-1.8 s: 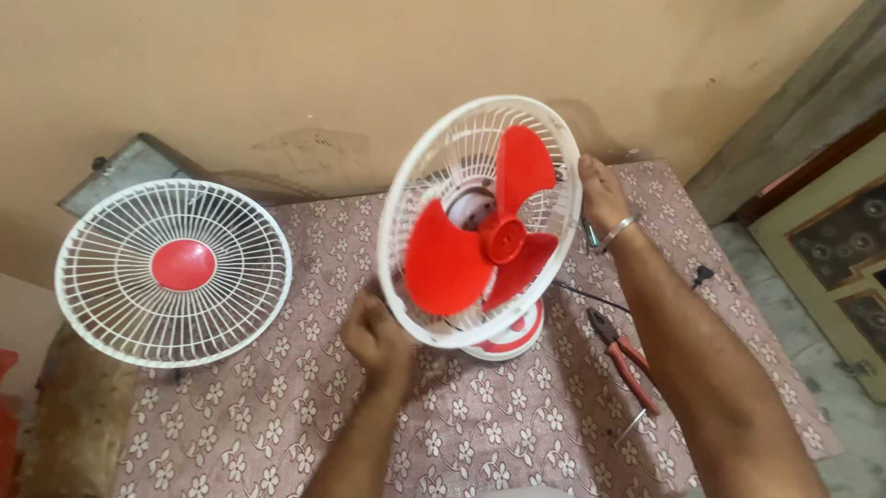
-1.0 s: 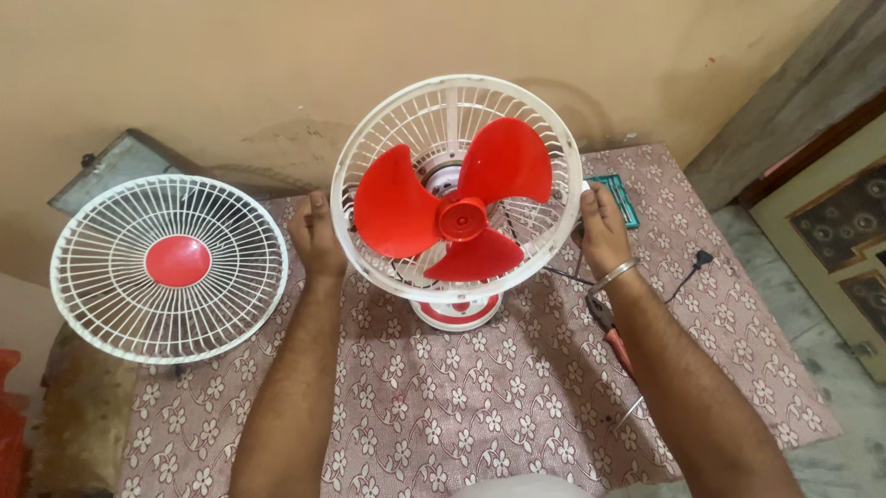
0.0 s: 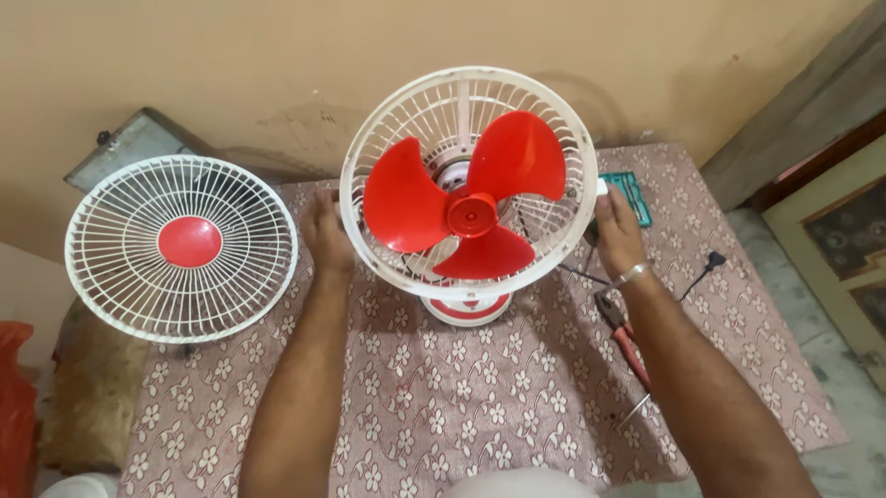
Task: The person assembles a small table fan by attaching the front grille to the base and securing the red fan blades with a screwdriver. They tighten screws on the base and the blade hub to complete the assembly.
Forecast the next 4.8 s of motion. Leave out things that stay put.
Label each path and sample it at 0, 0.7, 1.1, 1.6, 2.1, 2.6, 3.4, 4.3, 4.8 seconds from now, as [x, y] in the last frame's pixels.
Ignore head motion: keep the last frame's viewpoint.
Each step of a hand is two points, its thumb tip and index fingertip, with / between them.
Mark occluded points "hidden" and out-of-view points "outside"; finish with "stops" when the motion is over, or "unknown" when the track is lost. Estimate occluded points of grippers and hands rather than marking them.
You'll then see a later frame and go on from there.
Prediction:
green-handled screwdriver: [592, 238] [590, 223] [586, 227] [580, 260] [561, 249] [563, 244] hidden hidden hidden
left hand: [320, 194]/[343, 191] [375, 227]/[361, 217] [376, 229]/[364, 220] [378, 236]/[385, 245] [379, 236]/[391, 252] [378, 231]/[395, 248] [374, 241]/[397, 250] [375, 240]/[395, 253] [382, 242]/[399, 254]
right hand: [594, 201]/[585, 184] [552, 213]/[584, 196] [551, 212]/[575, 197] [553, 245]/[568, 236] [540, 238]/[548, 239] [543, 235]/[545, 242] [461, 290]/[449, 270] [463, 287]/[454, 272] [465, 275]/[469, 261]

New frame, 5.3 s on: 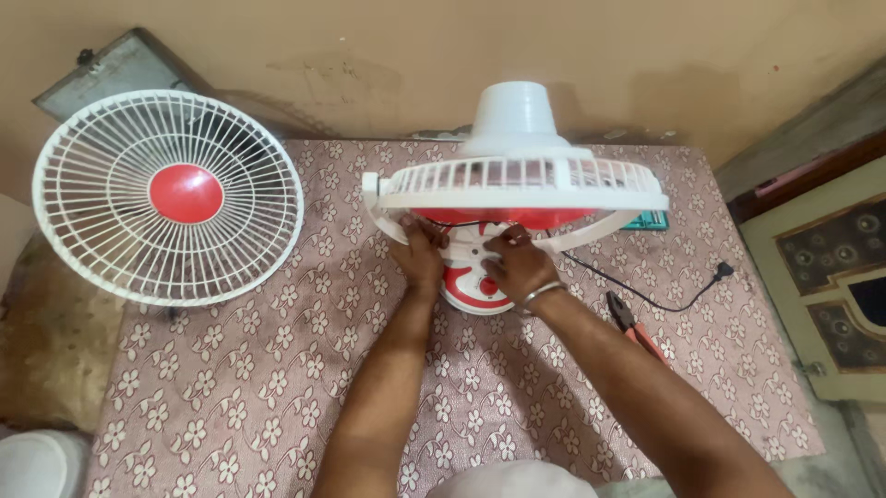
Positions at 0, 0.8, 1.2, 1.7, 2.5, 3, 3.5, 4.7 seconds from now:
green-handled screwdriver: hidden [511, 250] [509, 248] [504, 243] [492, 242] [494, 245] [492, 248] [497, 254]
right hand: [489, 262]/[493, 246] [516, 249]/[518, 237] [509, 248]/[510, 236] [496, 247]/[506, 230] [498, 246]/[502, 225] [492, 243]/[506, 225] [520, 253]/[510, 238] [499, 263]/[501, 242]

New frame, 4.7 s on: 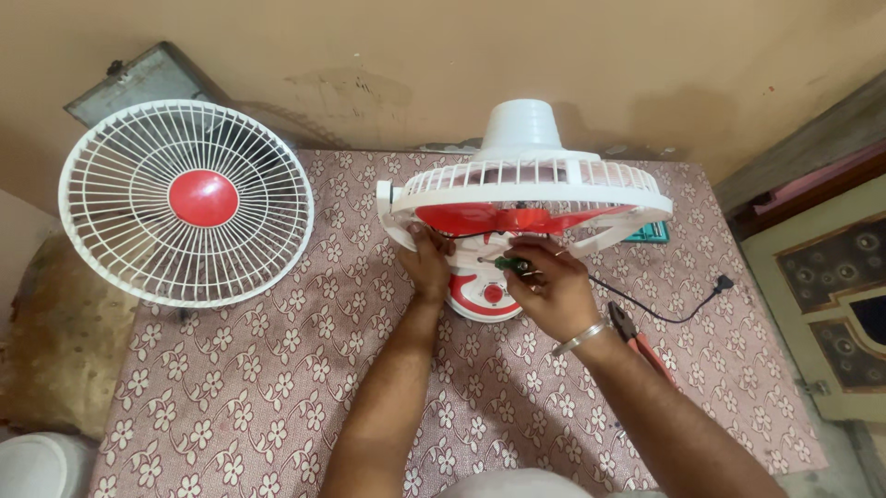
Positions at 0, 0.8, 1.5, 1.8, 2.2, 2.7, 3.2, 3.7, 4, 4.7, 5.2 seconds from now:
green-handled screwdriver: [507, 263] [509, 251] [516, 246] [510, 253] [506, 252] [508, 253] [511, 253] hidden hidden hidden [498, 265]
left hand: [414, 224]/[432, 241] [433, 249]/[423, 238] [500, 261]/[497, 244] [496, 263]/[499, 247] [496, 263]/[499, 246] [505, 262]/[511, 247] [508, 266]/[513, 249] [505, 265]/[507, 252] [504, 263]/[511, 256] [497, 301]/[494, 259] [490, 332]/[467, 248]
right hand: [509, 272]/[511, 251] [516, 253]/[519, 232] [509, 255]/[517, 235] [516, 260]/[512, 230] [517, 257]/[508, 228] [509, 251]/[511, 231] [532, 260]/[518, 236] [506, 250]/[516, 239] [506, 249]/[521, 239] [522, 277]/[514, 257] [536, 271]/[526, 251]

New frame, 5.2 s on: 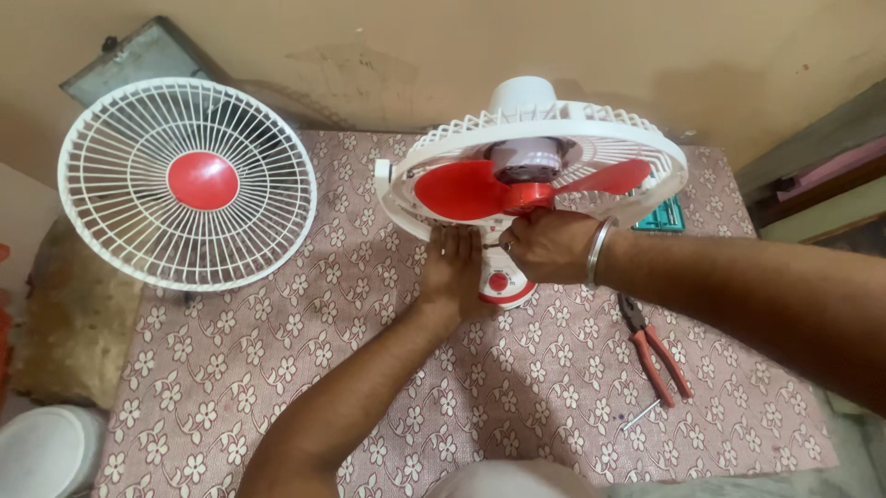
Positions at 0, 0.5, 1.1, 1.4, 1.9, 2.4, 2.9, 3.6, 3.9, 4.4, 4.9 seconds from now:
white table fan with red blades: [525, 187] [530, 194] [528, 192] [523, 188] [513, 191] [493, 189] [478, 188] [487, 183] [488, 185] [483, 193] hidden
green-handled screwdriver: [501, 245] [495, 246] [505, 246] [494, 247] [497, 250] [523, 258] [535, 308] [506, 249] [489, 224] [497, 269] [537, 273]
left hand: [493, 314]/[470, 228] [497, 312]/[472, 227] [496, 310]/[470, 228] [491, 310]/[469, 228] [494, 310]/[468, 230] [492, 314]/[465, 227] [493, 314]/[465, 224] [462, 298]/[457, 234] [475, 306]/[451, 230] [483, 296]/[469, 222] unknown
right hand: [539, 252]/[530, 231] [527, 262]/[532, 250] [542, 255]/[540, 240] [522, 263]/[515, 249] [520, 264]/[520, 256] [533, 269]/[535, 262] [538, 321]/[522, 315] [522, 241]/[509, 225] [516, 197]/[504, 186] [504, 244]/[499, 242] [527, 274]/[543, 265]

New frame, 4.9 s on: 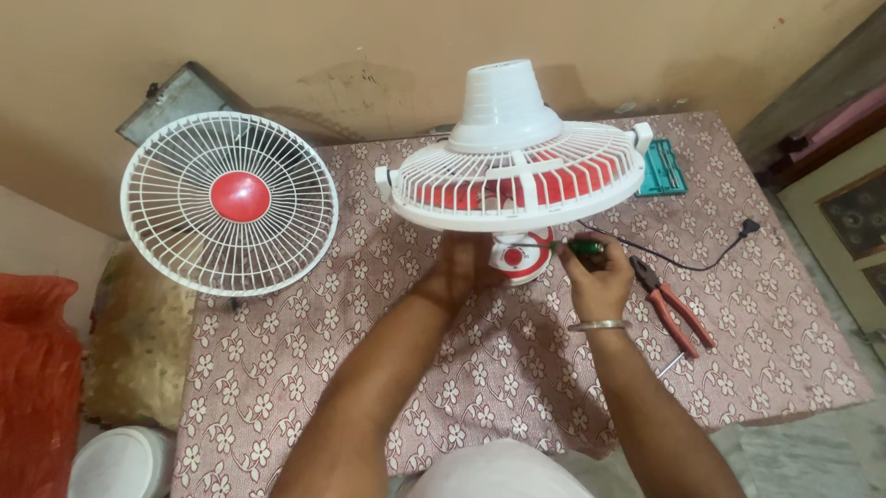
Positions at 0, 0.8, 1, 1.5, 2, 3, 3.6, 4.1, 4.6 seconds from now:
green-handled screwdriver: [570, 246] [553, 224] hidden hidden hidden hidden hidden hidden hidden
right hand: [561, 248]/[576, 239] [584, 211]/[557, 211] [554, 196]/[534, 188] [506, 206]/[506, 193] [473, 231]/[476, 213] [520, 226]/[519, 211] [521, 200]/[523, 181] [525, 213]/[527, 196] [517, 211]/[520, 195]

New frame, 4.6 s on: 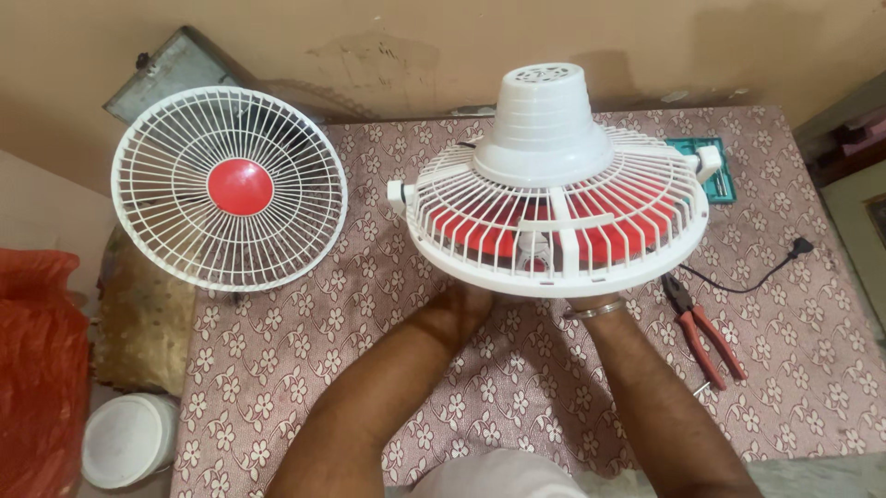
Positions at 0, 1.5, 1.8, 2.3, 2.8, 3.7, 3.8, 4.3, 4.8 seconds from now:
white table fan with red blades: [551, 190] [546, 170] stops
left hand: [542, 272]/[543, 228] [530, 214]/[525, 195] [537, 205]/[530, 177] [541, 222]/[544, 185] [555, 222]/[556, 187] [550, 220]/[554, 185] [549, 220]/[555, 186] [547, 224]/[558, 192] [547, 217]/[553, 183]
right hand: [546, 219]/[552, 200] [534, 213]/[547, 205] [541, 228]/[546, 209] [530, 218]/[548, 200] [543, 216]/[563, 191] [541, 220]/[554, 205] [537, 218]/[554, 199] [550, 238]/[555, 202] [556, 206]/[569, 189]

